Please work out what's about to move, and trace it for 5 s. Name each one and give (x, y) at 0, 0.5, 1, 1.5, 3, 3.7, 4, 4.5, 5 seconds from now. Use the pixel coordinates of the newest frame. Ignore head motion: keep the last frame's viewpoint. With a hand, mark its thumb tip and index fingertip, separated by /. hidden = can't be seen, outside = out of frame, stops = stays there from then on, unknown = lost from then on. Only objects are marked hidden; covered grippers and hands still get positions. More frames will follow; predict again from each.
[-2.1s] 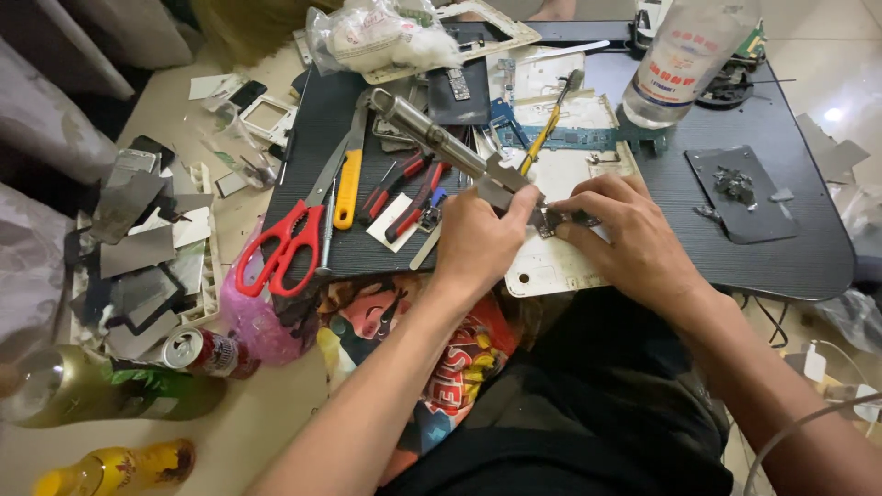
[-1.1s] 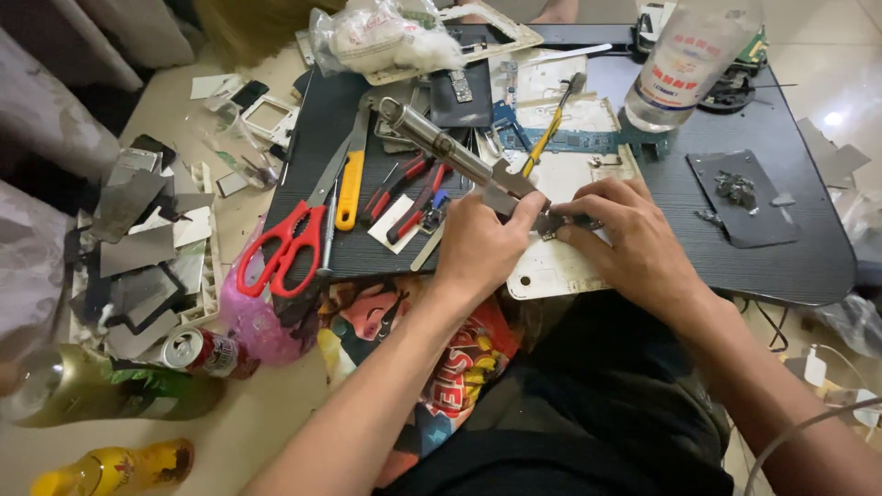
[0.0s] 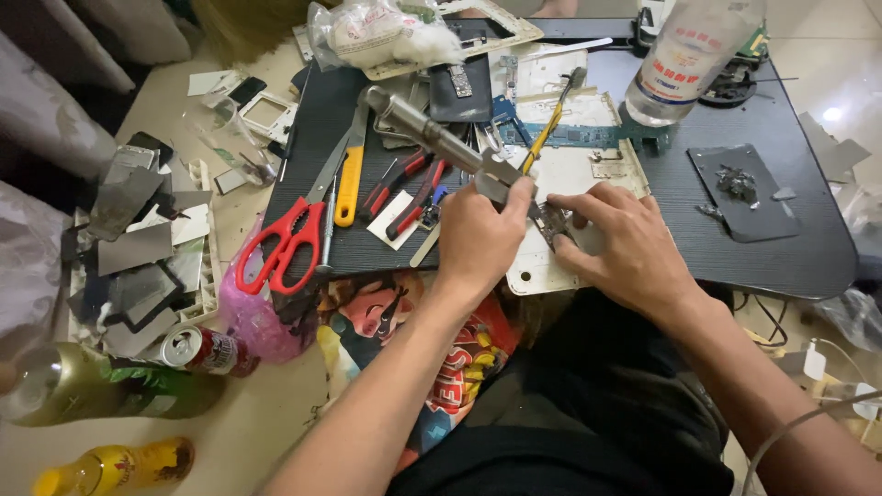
right hand: (557, 246)/(554, 204) (556, 243)/(555, 205) (554, 245)/(553, 208) (554, 246)/(552, 207) (555, 249)/(551, 208) (555, 247)/(549, 206) (553, 250)/(568, 219) (556, 234)/(575, 203) (556, 231)/(573, 206)

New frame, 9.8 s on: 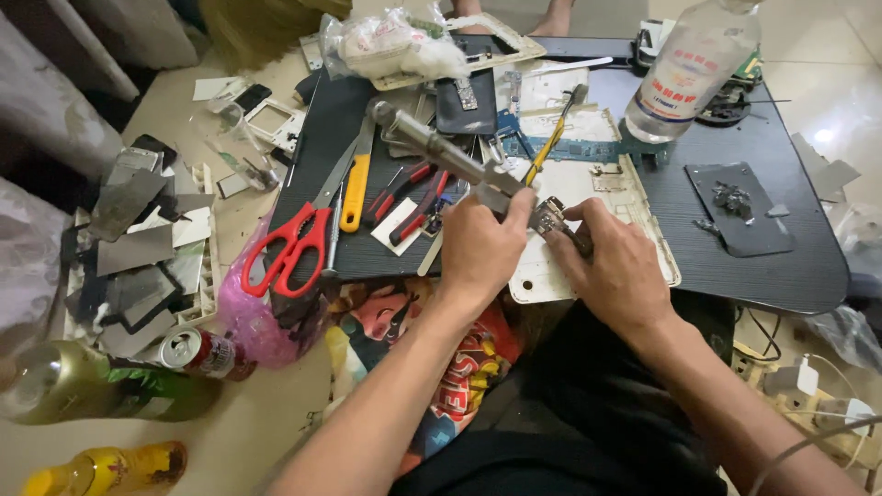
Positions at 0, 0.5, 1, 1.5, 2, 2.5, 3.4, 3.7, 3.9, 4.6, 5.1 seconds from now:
silver metal-handled knife: (452, 157) (449, 158) (449, 158) (449, 161) (457, 153) (457, 167) (471, 153) (467, 141) (460, 149) (452, 147) (466, 144)
left hand: (533, 192)/(530, 208) (527, 195)/(520, 208) (525, 196)/(520, 209) (523, 196)/(518, 210) (536, 200)/(525, 210) (542, 210)/(532, 220) (543, 196)/(522, 231) (541, 188)/(518, 234) (537, 194)/(517, 232) (529, 189)/(511, 233) (541, 188)/(519, 229)
right hand: (555, 241)/(571, 217) (554, 241)/(568, 219) (553, 242)/(567, 220) (554, 241)/(568, 217) (565, 233)/(563, 213) (560, 232)/(558, 201) (560, 234)/(554, 205) (559, 232)/(554, 205) (560, 232)/(552, 205) (547, 240)/(560, 192) (543, 242)/(552, 196)

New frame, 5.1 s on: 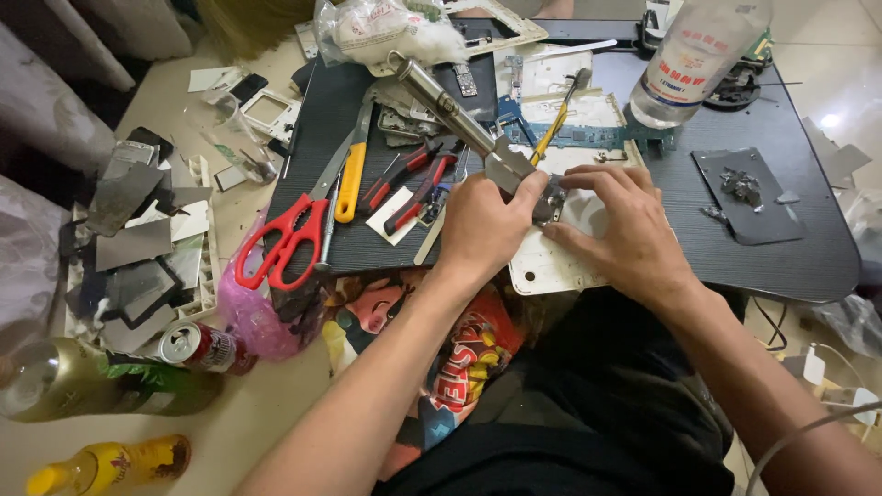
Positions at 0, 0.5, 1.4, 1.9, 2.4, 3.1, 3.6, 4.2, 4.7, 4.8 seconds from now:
silver metal-handled knife: (469, 128) (473, 133) (472, 131) (472, 132) (472, 130) (466, 136) (463, 143) (452, 134) (443, 145) (441, 143)
left hand: (546, 173)/(522, 216) (548, 181)/(529, 220) (545, 173)/(525, 218) (549, 175)/(527, 220) (546, 177)/(530, 218) (548, 180)/(526, 220) (545, 176)/(530, 212) (552, 174)/(529, 221) (512, 77)/(541, 133) (515, 89)/(541, 155)
right hand: (547, 229)/(556, 182) (550, 229)/(558, 188) (552, 229)/(557, 195) (551, 228)/(559, 195) (550, 226)/(559, 197) (553, 229)/(560, 196) (550, 231)/(565, 202) stops

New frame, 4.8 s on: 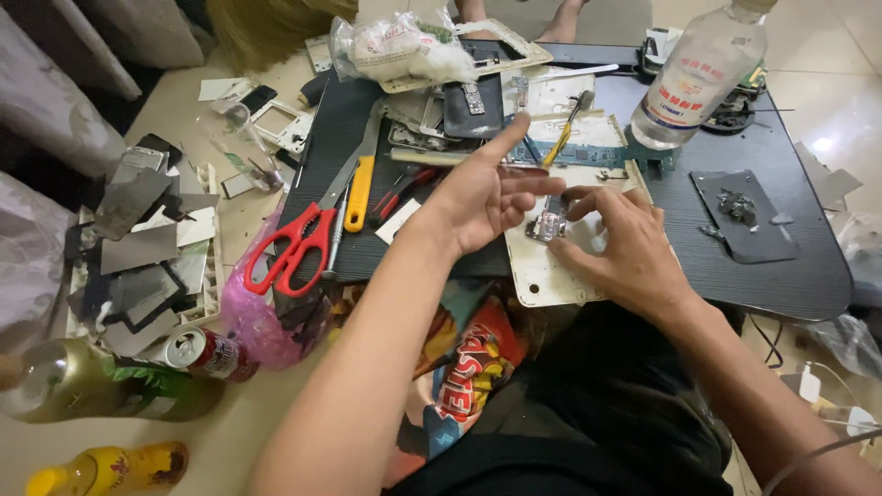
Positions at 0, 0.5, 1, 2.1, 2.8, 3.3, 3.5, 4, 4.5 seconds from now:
yellow-handled knife: (364, 171) (364, 171) (359, 182) (414, 135) (466, 170) (474, 164) (485, 161) (484, 172) (489, 171)
clear plastic bag of cotton wool: (402, 51) (402, 51) (402, 51) (350, 54) (343, 67) stops
left hand: (521, 109)/(544, 172) (528, 109)/(535, 134) (363, 145)/(354, 142) (454, 124)/(447, 121) (548, 204)/(535, 206) (538, 207)/(539, 202) (549, 217)/(546, 210) (555, 211)/(555, 215) (552, 213)/(553, 217)
right hand: (553, 245)/(574, 221) (554, 247)/(572, 224) (553, 246)/(569, 218) (551, 244)/(567, 212) (547, 249)/(568, 197) (549, 252)/(561, 197) stops

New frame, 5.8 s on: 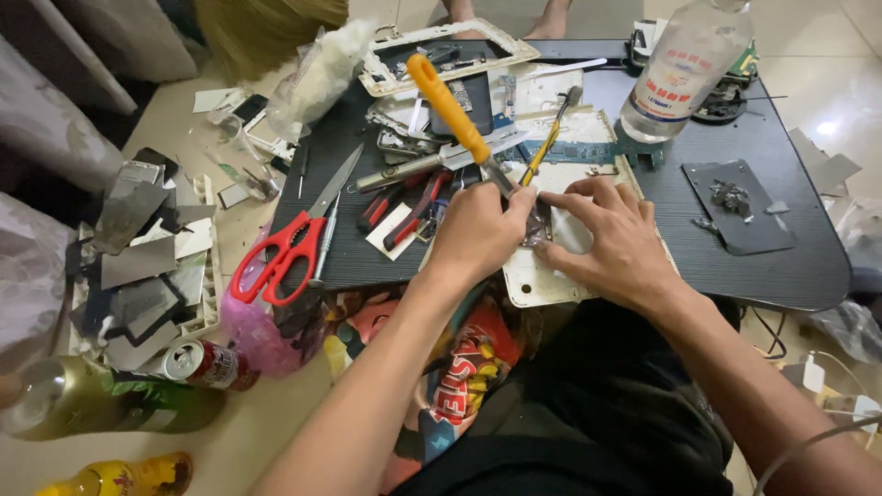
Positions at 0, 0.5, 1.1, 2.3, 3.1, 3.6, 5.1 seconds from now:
yellow-handled knife: (466, 132) (478, 126) (489, 126) (491, 121) (492, 129) (500, 138) (435, 191)
left hand: (526, 192)/(522, 217) (535, 187)/(513, 225) (549, 187)/(520, 223) (544, 186)/(522, 222) (542, 181)/(524, 214) (547, 186)/(524, 219) (533, 197)/(522, 193)
right hand: (540, 247)/(544, 197) (539, 247)/(543, 196) (541, 247)/(544, 199) (539, 246)/(543, 197) (537, 245)/(543, 197) (539, 247)/(543, 201) (542, 241)/(573, 224)

